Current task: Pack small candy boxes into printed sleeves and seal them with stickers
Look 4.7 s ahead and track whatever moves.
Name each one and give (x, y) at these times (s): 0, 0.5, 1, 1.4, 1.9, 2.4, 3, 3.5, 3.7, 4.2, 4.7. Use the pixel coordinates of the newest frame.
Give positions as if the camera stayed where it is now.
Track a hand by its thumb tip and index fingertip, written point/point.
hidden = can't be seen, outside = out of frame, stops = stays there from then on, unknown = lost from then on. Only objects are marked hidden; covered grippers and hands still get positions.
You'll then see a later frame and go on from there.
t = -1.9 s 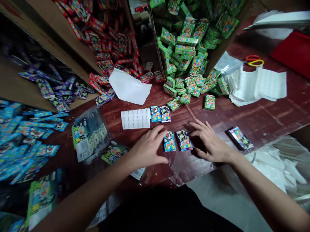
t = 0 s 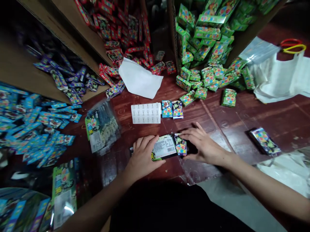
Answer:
green printed plastic sleeve: (156, 149) (162, 142) (168, 141) (168, 141) (168, 141) (168, 141) (168, 141) (168, 151) (168, 156) (165, 156) (159, 150)
green candy box: hidden hidden (207, 87) (212, 115) (225, 110) (226, 125) (220, 142) (199, 140) (195, 152) (188, 148) (184, 142)
red candy box: hidden hidden hidden hidden hidden (208, 125) (208, 140) (188, 139) (188, 152) hidden hidden
left hand: (161, 160)/(160, 137) (157, 149)/(161, 133) (161, 64)/(161, 52) (162, 68)/(166, 61) (163, 69)/(163, 64) (205, 115)/(208, 110) (207, 152)/(215, 124) (166, 160)/(168, 138) (166, 164)/(172, 142) (165, 164)/(171, 142) (159, 158)/(163, 137)
right hand: (184, 158)/(177, 137) (183, 153)/(176, 138) (209, 91)/(206, 85) (209, 121)/(212, 103) (227, 110)/(223, 119) (224, 138)/(225, 113) (213, 153)/(215, 124) (194, 150)/(189, 127) (192, 164)/(182, 139) (196, 158)/(186, 143) (191, 153)/(184, 138)

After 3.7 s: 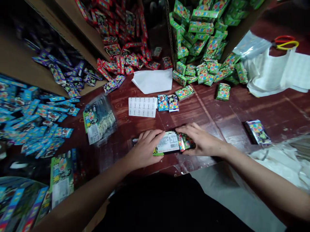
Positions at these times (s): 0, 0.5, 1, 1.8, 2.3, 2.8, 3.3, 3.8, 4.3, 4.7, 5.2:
green printed plastic sleeve: (160, 143) (158, 144) (152, 139) (149, 125) (143, 147) (140, 153) (140, 153) (142, 152) (143, 149) (145, 149) (144, 147)
green candy box: (187, 142) (181, 139) (177, 133) (159, 115) hidden hidden hidden hidden hidden hidden hidden
left hand: (160, 154)/(166, 133) (159, 154)/(165, 133) (154, 149)/(158, 129) (156, 139)/(143, 117) (142, 136)/(134, 122) (132, 133)/(134, 131) (135, 132)/(137, 132) (135, 136)/(136, 130) (135, 127)/(138, 129) (137, 132)/(139, 132) (141, 110)/(138, 94)
right hand: (184, 154)/(175, 129) (189, 148)/(179, 134) (184, 143)/(177, 129) (167, 134)/(164, 111) (156, 130)/(158, 121) (153, 133)/(151, 130) (145, 130)/(149, 131) (145, 129)/(149, 131) (145, 127)/(148, 129) (148, 130)/(147, 131) (147, 102)/(145, 98)

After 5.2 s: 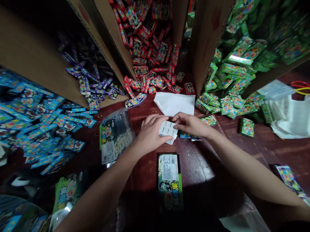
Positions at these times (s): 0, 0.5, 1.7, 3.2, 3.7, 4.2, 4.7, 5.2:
green printed plastic sleeve: (170, 180) (170, 180) (170, 180) (177, 192) (175, 199) (173, 200) (171, 171) (171, 183)
white sticker sheet: (168, 131) (163, 135) (157, 139) (157, 131) stops
left hand: (171, 137)/(170, 120) (171, 130)/(174, 118) (167, 139)/(169, 135) (175, 172)/(173, 160) (172, 174)/(172, 160) (173, 181)/(173, 157) (155, 179)/(147, 159) (170, 173)/(165, 155)
right hand: (175, 127)/(172, 122) (175, 126)/(174, 124) (179, 137)/(169, 125) (180, 170)/(155, 145) (177, 171)/(157, 141) (177, 174)/(186, 150) (200, 165)/(220, 146) (198, 143)/(200, 122)

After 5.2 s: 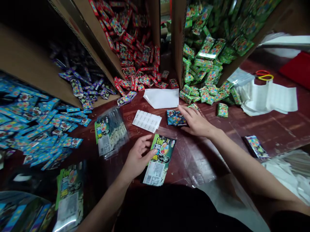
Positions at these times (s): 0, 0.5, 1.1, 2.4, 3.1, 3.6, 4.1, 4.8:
green printed plastic sleeve: (160, 160) (159, 161) (161, 162) (162, 169) (161, 174) (161, 181) (161, 178) (133, 194)
blue candy box: (174, 117) (171, 117) (165, 128) hidden hidden hidden hidden hidden
left hand: (157, 150)/(153, 138) (155, 151)/(151, 140) (158, 155)/(155, 143) (155, 154)/(155, 149) (157, 150)/(157, 151) (159, 154)/(161, 153) (160, 157)/(162, 157) (130, 171)/(134, 160)
right hand: (181, 126)/(178, 106) (175, 122)/(173, 103) (172, 131)/(181, 100) (170, 152)/(175, 131) (166, 148)/(174, 124) (176, 154)/(178, 132) (167, 153)/(168, 152) unknown

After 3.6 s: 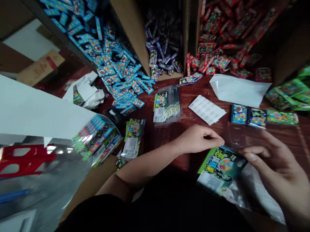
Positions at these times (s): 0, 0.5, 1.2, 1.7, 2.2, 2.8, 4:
green printed plastic sleeve: (221, 171) (227, 169) (200, 163) (133, 137) (127, 136) stops
green printed plastic sleeve: hidden hidden hidden hidden (168, 103) (168, 122) (217, 136)
left hand: (227, 145)/(225, 145) (226, 148)/(228, 149) (193, 143)/(196, 136) (143, 152)/(127, 139) (140, 147)/(125, 132) (167, 120)/(163, 113) (205, 135)/(203, 137)
right hand: (249, 156)/(263, 133) (252, 150)/(246, 149) unknown

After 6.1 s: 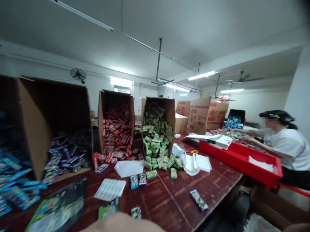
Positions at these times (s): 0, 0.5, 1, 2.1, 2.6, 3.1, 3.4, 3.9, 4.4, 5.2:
green printed plastic sleeve: (108, 209) (108, 209) (108, 209) (108, 209) (108, 209) (108, 209) (108, 209) (108, 209) (108, 209) (139, 182)
purple candy box: (136, 213) (136, 213) (136, 213) (161, 194) (157, 196) (154, 198) (154, 196) (156, 194) (156, 195) (164, 192)
blue candy box: hidden hidden hidden hidden hidden (23, 215) (127, 190) (149, 197) (149, 198) (158, 190)

